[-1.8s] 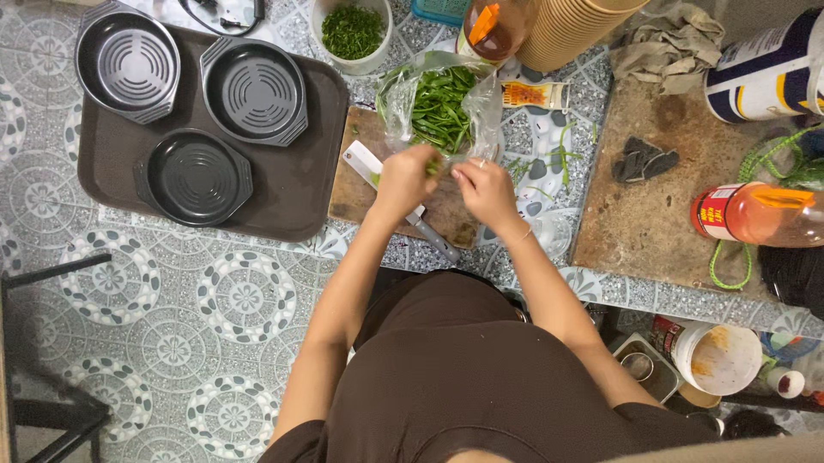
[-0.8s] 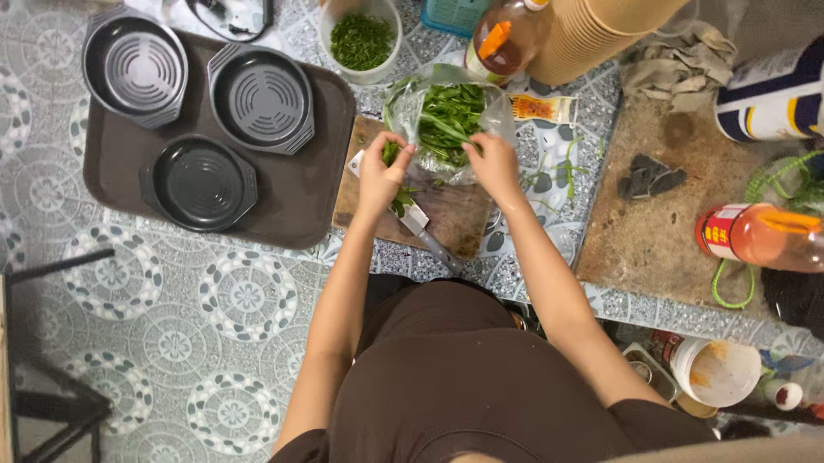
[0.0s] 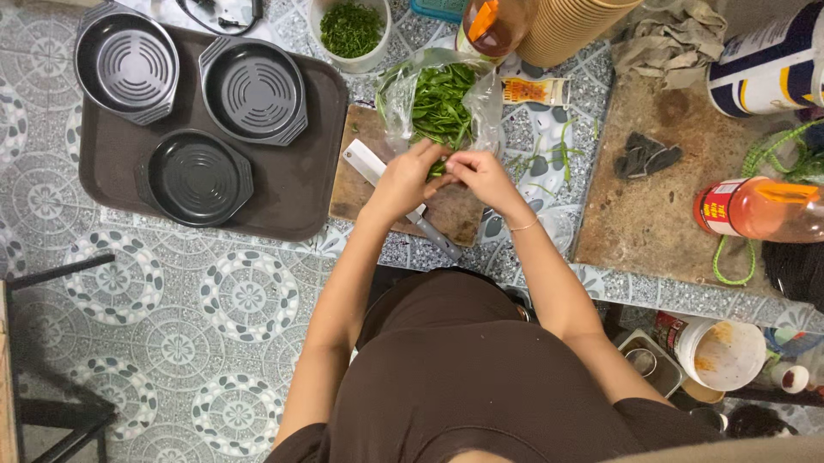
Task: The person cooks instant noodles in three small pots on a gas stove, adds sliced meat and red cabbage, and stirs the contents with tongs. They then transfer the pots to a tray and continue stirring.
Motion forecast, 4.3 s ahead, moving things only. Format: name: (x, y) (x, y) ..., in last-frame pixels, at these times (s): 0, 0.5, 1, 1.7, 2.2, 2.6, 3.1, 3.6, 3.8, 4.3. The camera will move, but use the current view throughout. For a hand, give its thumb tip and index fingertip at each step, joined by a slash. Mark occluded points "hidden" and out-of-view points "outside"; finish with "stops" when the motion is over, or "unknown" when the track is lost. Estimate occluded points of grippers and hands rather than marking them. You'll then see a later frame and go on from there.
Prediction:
bunch of green herb leaves: (435, 168) (378, 186) (396, 176) (429, 181) (398, 176) (393, 185) (391, 181) (410, 161) (405, 162) (414, 168)
clear plastic bag of herbs: (440, 105) (440, 105) (440, 105) (440, 105) (440, 105) (427, 99) (428, 100) (421, 109) stops
long green herb sprig: hidden hidden hidden hidden hidden hidden hidden (497, 124) (524, 105) (469, 181)
left hand: (450, 179)/(447, 156) (386, 145)/(394, 145) (415, 141)/(415, 140) (434, 188)/(440, 175) (392, 127)/(398, 138) (387, 134)/(386, 146) (412, 150)/(405, 153) (426, 155)/(424, 148) (424, 154)/(422, 145) (434, 183)/(450, 161)
right hand: (448, 164)/(445, 171) (424, 103)/(417, 93) (450, 123)/(452, 122) (457, 177)/(461, 176) (498, 182)/(510, 173) (425, 140)/(426, 136) (451, 159)/(457, 154) (489, 155)/(490, 150) (510, 139)/(506, 133) (478, 179)/(476, 176)

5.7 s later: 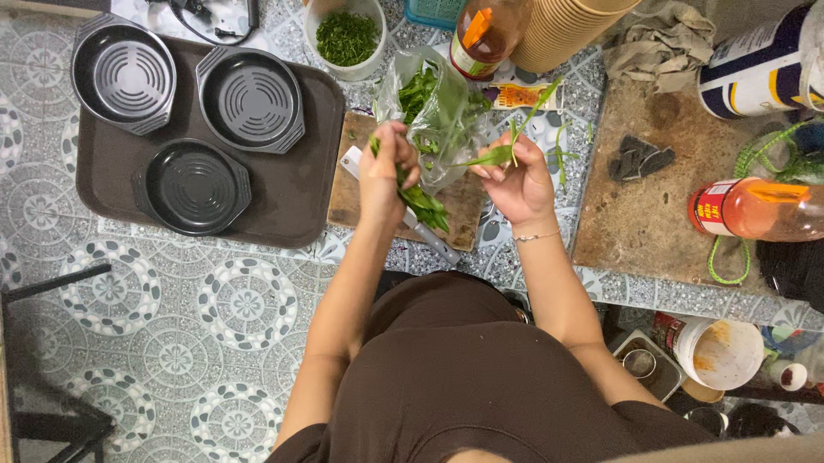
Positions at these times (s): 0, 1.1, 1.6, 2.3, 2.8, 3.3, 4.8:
bunch of green herb leaves: (415, 193) (399, 193) (374, 199) (400, 169) (392, 193) (377, 213) hidden
left hand: (393, 127)/(410, 130) (404, 194)/(404, 188) (386, 160)/(381, 182) (420, 161)/(418, 153) (403, 167)/(402, 163) (340, 148)/(355, 164) outside
right hand: (518, 147)/(508, 152) (412, 178)/(412, 177) (431, 151)/(433, 145) (423, 176)/(426, 177) (420, 191)/(422, 186) (498, 206)/(513, 189) outside

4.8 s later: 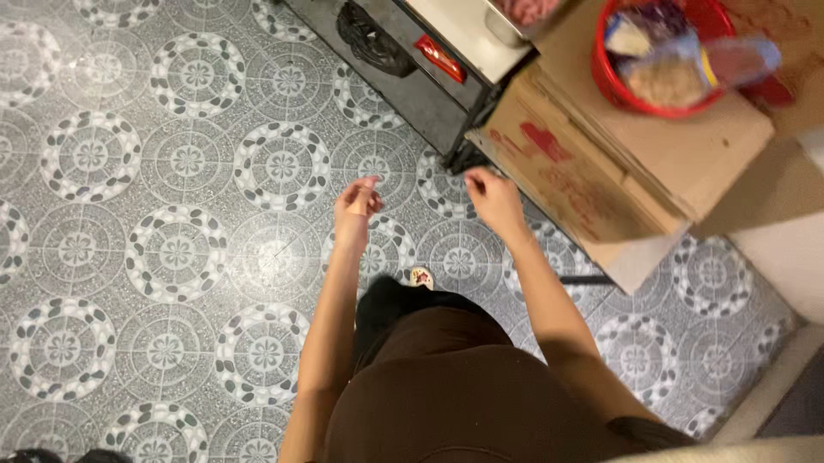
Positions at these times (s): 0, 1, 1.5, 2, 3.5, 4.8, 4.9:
left hand: (371, 174)/(379, 173) outside outside outside outside outside outside
right hand: (467, 178)/(467, 173) outside outside outside outside outside outside

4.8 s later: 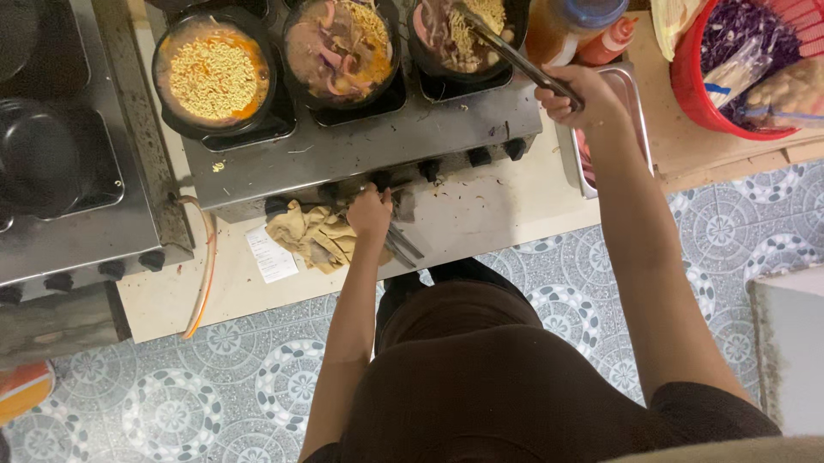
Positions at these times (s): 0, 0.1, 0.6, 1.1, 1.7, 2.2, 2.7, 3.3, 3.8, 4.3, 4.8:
long metal tongs: (515, 57) (520, 55) (530, 61) (498, 49) (486, 65) (505, 48) (516, 67) (478, 70) (521, 57) (516, 71) (482, 65)
instant noodle block: (479, 28) (476, 25) (476, 19) (482, 27) (483, 21) (483, 20) (483, 23) (483, 23) (484, 36) (497, 26) (497, 26)
left hand: (389, 186)/(377, 197) (389, 186)/(378, 194) (389, 188)/(378, 194) (391, 188)/(374, 193) (385, 191)/(375, 189) (386, 192)/(376, 193) (386, 200)/(381, 197) (387, 210)/(385, 208) stops
right hand: (539, 61)/(515, 72) (539, 63)/(519, 81) (559, 86)/(567, 83) (518, 80)/(526, 70) (515, 110)/(523, 91) (528, 74)/(535, 69) (537, 83)/(540, 95) (505, 112)/(504, 76) (543, 93)/(549, 69) (566, 86)/(542, 63) (507, 106)/(508, 82)

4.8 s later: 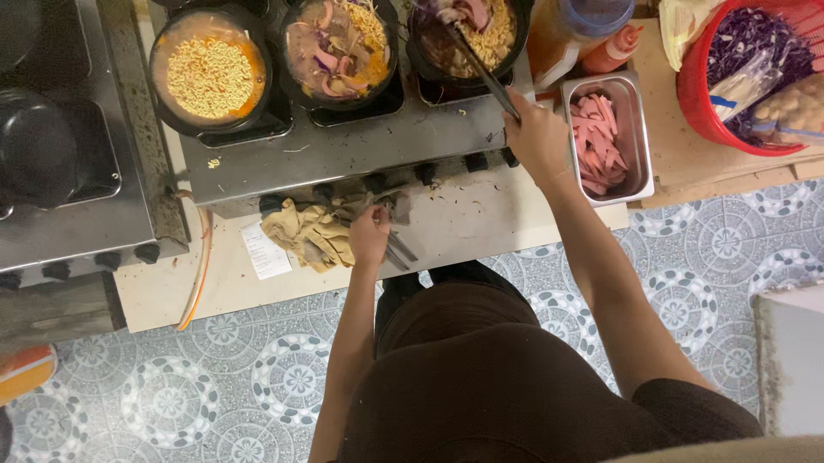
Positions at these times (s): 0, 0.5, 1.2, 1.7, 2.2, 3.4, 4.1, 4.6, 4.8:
long metal tongs: (484, 72) (540, 74) (537, 65) (490, 70) (548, 54) (497, 77) (526, 82) (475, 79) (489, 79)
instant noodle block: (492, 36) (492, 36) (492, 36) (469, 51) (482, 49) (457, 57) (438, 48) (456, 44) (459, 53)
left hand: (385, 210)/(382, 209) (387, 209)/(385, 207) (388, 214)/(386, 210) (389, 213)/(389, 209) (390, 213)/(388, 206) (392, 211)/(389, 207) (403, 211)/(400, 207) (412, 207)/(411, 204) (387, 209)/(386, 205)
right hand: (508, 114)/(510, 90) (564, 114)/(567, 93) (588, 85)/(579, 62) (532, 91)/(514, 69) (563, 92)/(570, 65) (523, 108)/(523, 86) (560, 96)/(552, 104) (510, 102)/(506, 75) (524, 108)/(521, 81)

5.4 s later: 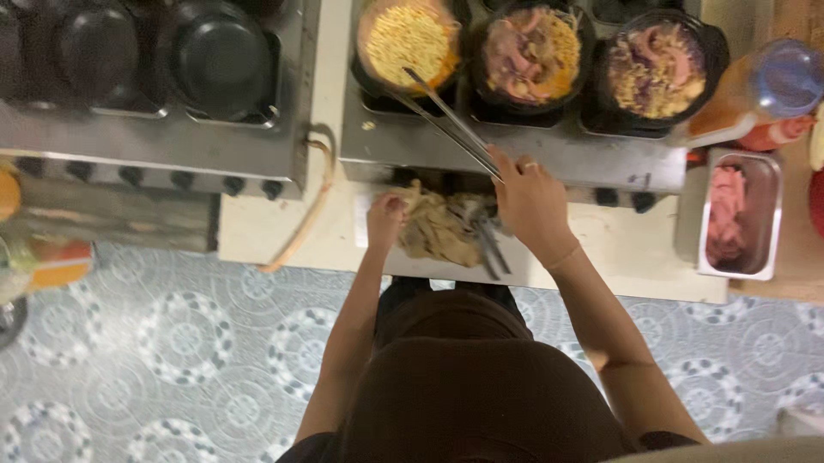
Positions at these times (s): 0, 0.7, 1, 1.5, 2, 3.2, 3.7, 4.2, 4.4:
long metal tongs: (453, 126) (424, 109) (434, 96) (453, 78) (463, 120) (444, 95) (457, 121) (409, 95) (432, 95)
instant noodle block: (407, 42) (415, 44) (422, 34) (426, 40) (422, 42) (412, 44) (412, 44) (412, 44) (421, 46)
left hand: (403, 199)/(404, 196) (392, 204)/(397, 202) (391, 204)/(396, 203) (390, 206)/(396, 205) (392, 206)/(396, 205) (390, 209)/(396, 208) stops
right hand: (498, 180)/(494, 145) (445, 178)/(449, 122) (452, 175)/(464, 125) (459, 148)/(476, 111) (468, 126)/(463, 133) (460, 116)/(466, 122) (482, 162)/(493, 142) (426, 148)/(434, 112) (450, 150)/(459, 118)

